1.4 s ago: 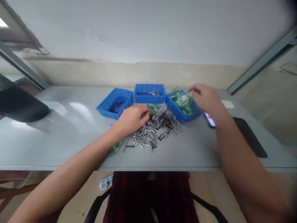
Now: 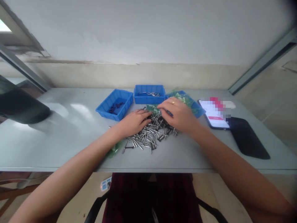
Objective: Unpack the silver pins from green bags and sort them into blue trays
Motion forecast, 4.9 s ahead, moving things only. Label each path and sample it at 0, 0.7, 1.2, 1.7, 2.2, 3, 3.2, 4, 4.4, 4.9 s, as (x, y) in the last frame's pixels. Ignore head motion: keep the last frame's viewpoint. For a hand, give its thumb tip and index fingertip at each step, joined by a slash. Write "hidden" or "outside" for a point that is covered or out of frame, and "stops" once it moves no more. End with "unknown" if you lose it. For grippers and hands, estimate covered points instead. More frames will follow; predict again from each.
small green plastic bag of pins: (153, 110) (154, 109) (152, 105) (155, 103) (155, 105) (152, 104) (153, 105) (154, 103) (153, 105) (152, 106)
left hand: (151, 120)/(154, 113) (153, 115)/(156, 109) (143, 104)/(150, 102) (148, 103)/(149, 107) (149, 104)/(147, 110) (144, 105)/(151, 101) (145, 101)/(151, 100) (150, 105)/(149, 104) (148, 101)/(147, 109) (148, 102)/(146, 111)
right hand: (163, 109)/(156, 111) (160, 112)/(155, 113) (158, 112)/(156, 97) (158, 107)/(160, 113) (159, 103)/(163, 114) (158, 107)/(152, 101) (161, 104)/(154, 102) (160, 107)/(164, 104) (158, 111)/(162, 108) (158, 112)/(161, 109)

